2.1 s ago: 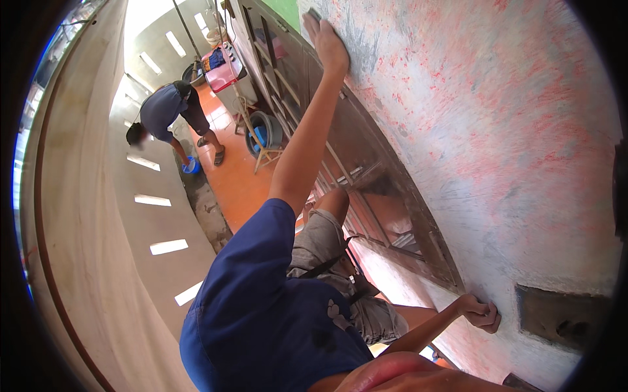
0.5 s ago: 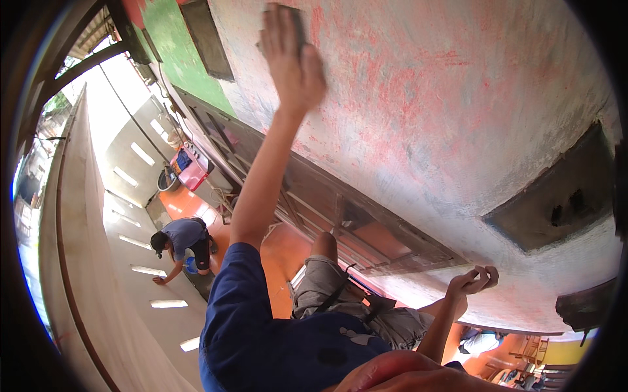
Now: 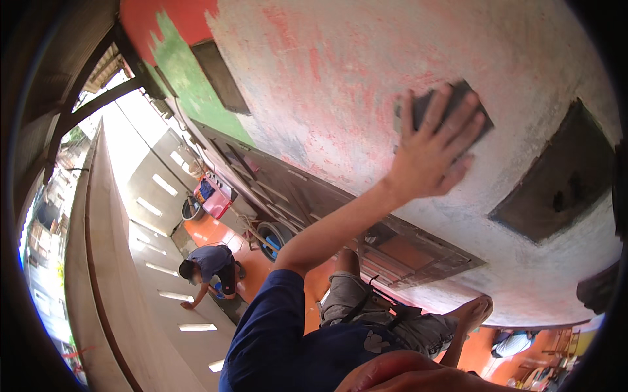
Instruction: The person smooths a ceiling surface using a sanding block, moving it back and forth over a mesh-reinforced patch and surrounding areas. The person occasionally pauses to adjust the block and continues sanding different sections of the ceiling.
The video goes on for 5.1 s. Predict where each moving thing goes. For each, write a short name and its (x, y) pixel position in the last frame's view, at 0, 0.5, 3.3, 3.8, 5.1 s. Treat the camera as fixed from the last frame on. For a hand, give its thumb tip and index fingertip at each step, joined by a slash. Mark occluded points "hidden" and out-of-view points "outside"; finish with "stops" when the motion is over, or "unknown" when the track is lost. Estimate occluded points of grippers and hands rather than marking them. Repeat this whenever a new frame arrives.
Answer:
dark gray sandpaper sheet: (444, 116) (300, 114) hidden outside (307, 47)
left hand: (464, 152)/(467, 106) (314, 121)/(290, 104) unknown

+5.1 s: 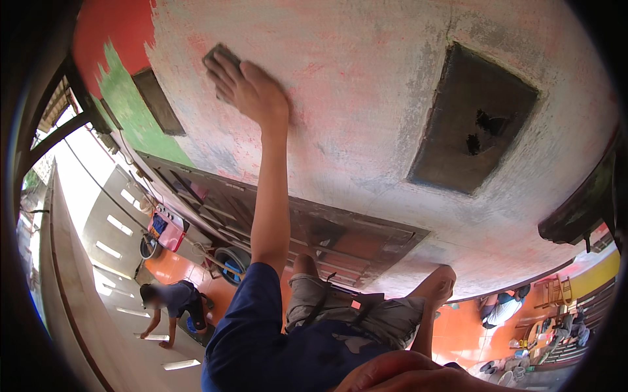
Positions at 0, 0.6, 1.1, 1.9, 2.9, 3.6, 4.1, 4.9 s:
dark gray sandpaper sheet: (223, 65) (310, 95) (269, 104) (207, 140) (239, 170) (416, 220) (421, 267) (416, 277)
left hand: (249, 65)/(220, 54) (331, 124)/(324, 91) (299, 110)/(269, 87) (217, 138)/(201, 130) (231, 163)/(227, 158) (433, 235)/(423, 215) (409, 271)/(413, 256) (403, 270)/(408, 278)
right hand: (443, 281)/(444, 279) (440, 280)/(444, 276) (443, 283)/(443, 279) (442, 280)/(443, 277) (442, 282)/(442, 278) (450, 285)/(449, 280) (438, 273)/(443, 262) (436, 269)/(436, 269)

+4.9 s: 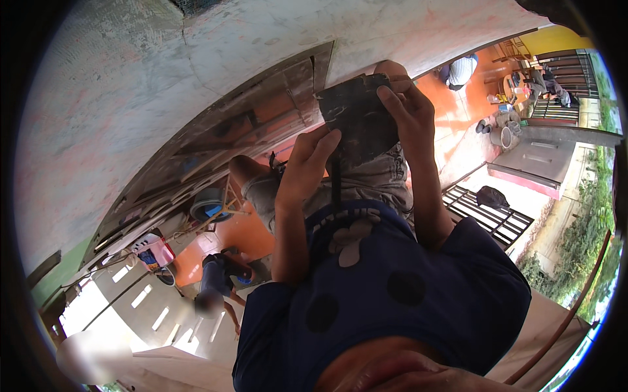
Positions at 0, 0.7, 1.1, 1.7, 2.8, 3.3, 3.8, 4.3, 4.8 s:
dark gray sandpaper sheet: (358, 118) (339, 126) (335, 129) (299, 161) (249, 182) (230, 169) (119, 217) (109, 182) (97, 197)
left hand: (331, 124)/(347, 125) (307, 115)/(331, 122) (315, 117)/(290, 94) (273, 145)/(280, 139) (293, 246)/(225, 175) (252, 206)/(242, 177) (134, 203)/(108, 211) (138, 172)/(94, 175) (126, 182)/(85, 194)
right hand: (380, 91)/(379, 89) (370, 113)/(357, 100) (352, 118)/(348, 108) (304, 147)/(297, 131) (233, 142)/(228, 128) (225, 140)/(212, 133) (282, 25)/(254, 13) (298, 2)/(280, 8) (296, 22)/(272, 26)

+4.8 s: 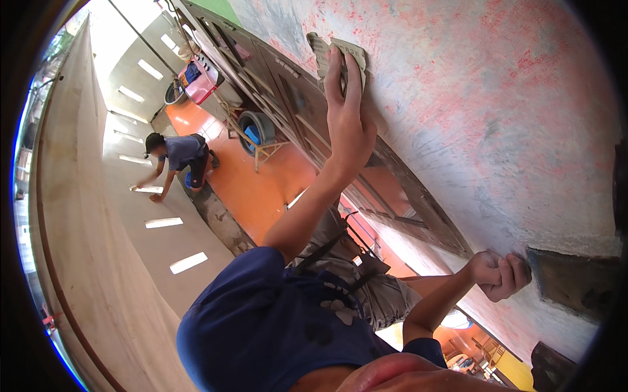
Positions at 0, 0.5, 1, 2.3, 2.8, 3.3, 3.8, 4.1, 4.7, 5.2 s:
dark gray sandpaper sheet: (338, 65) (355, 91) (317, 46) (264, 39) (282, 52) (270, 45) (369, 217) (389, 250) (401, 244) (395, 247)
left hand: (352, 103)/(352, 54) (360, 110)/(360, 75) (334, 71)/(309, 31) (298, 49)/(267, 26) (294, 64)/(272, 37) (287, 64)/(267, 38) (351, 229)/(367, 211) (364, 262)/(389, 246) (382, 220)/(394, 216) (375, 218)/(386, 216)
right hand: (507, 276)/(504, 259) (507, 273)/(505, 256) (510, 265)/(504, 252) (514, 262)/(508, 250) (511, 264)/(507, 252) (510, 274)/(506, 260) (489, 270)/(487, 258) (433, 242)/(427, 227) (423, 247)/(445, 231) (437, 249)/(428, 242)

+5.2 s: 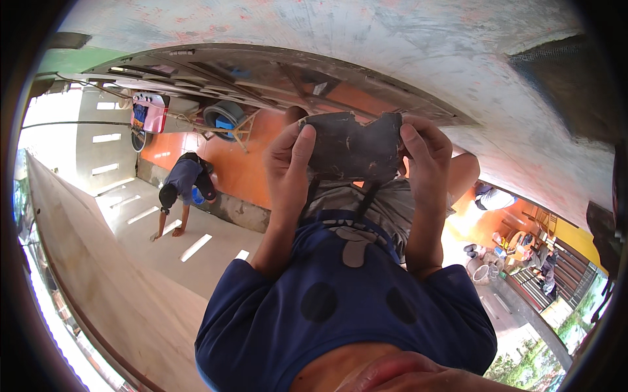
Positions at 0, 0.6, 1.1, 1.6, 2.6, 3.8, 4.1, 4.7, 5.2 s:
dark gray sandpaper sheet: (353, 147) (260, 114) (193, 63) (206, 65) (208, 55) (208, 51) (212, 48) (181, 46) (188, 43)
left hand: (308, 127)/(325, 119) (224, 105)/(230, 102) (164, 47)/(162, 48) (169, 42)/(168, 40) (159, 39)/(159, 39) (154, 43)/(155, 42) (160, 40)/(160, 41) (141, 41)/(147, 39) (141, 36)/(148, 34)
right hand: (407, 126)/(395, 123) (492, 121)/(489, 110) (516, 90)/(525, 87) (521, 108)/(529, 97) (519, 105)/(526, 95) (525, 114)/(531, 102) (524, 114)/(530, 101) (521, 111)/(527, 100) (517, 108)/(525, 98)

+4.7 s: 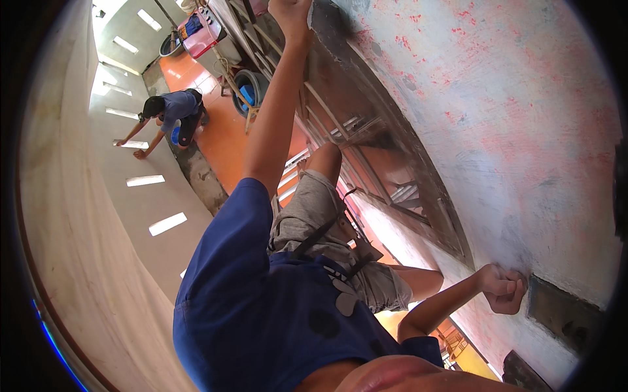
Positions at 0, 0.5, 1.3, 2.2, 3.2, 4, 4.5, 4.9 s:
dark gray sandpaper sheet: (329, 27) (341, 35) (335, 40) (375, 41) (409, 228) (414, 280) (397, 300) (455, 311)
left hand: outside outside outside outside (420, 186)/(425, 181) (403, 273)/(409, 266) (409, 283)/(414, 278) (447, 298)/(474, 281)
right hand: (514, 290)/(520, 283) (513, 287)/(520, 282) (514, 285)/(519, 279) (514, 287)/(518, 281) (479, 257)/(484, 230) (444, 271)/(446, 262) (442, 278)/(435, 267) (476, 314)/(476, 309)

